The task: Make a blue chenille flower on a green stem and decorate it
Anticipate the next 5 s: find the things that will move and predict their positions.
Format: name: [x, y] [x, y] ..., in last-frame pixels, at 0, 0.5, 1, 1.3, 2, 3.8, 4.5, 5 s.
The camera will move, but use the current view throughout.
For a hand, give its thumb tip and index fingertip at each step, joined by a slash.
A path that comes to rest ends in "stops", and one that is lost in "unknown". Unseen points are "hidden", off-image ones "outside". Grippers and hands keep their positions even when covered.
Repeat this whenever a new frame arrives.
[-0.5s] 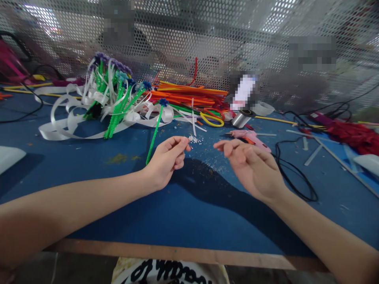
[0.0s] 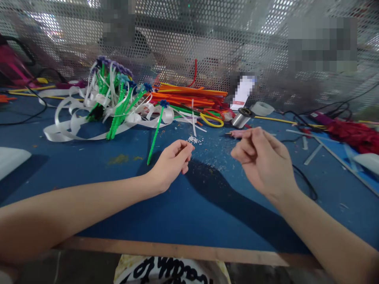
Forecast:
left hand: [192, 145]/[193, 151] [176, 134]/[178, 137] [177, 135]/[179, 139] [176, 135]/[179, 139] [183, 136]/[183, 141] [182, 137]/[183, 142] [194, 146]/[193, 154] [188, 145]/[192, 145]
right hand: [253, 126]/[244, 137] [198, 192]/[180, 180] [224, 183]/[207, 190] [251, 194]/[229, 203] [250, 200]/[254, 238] unknown

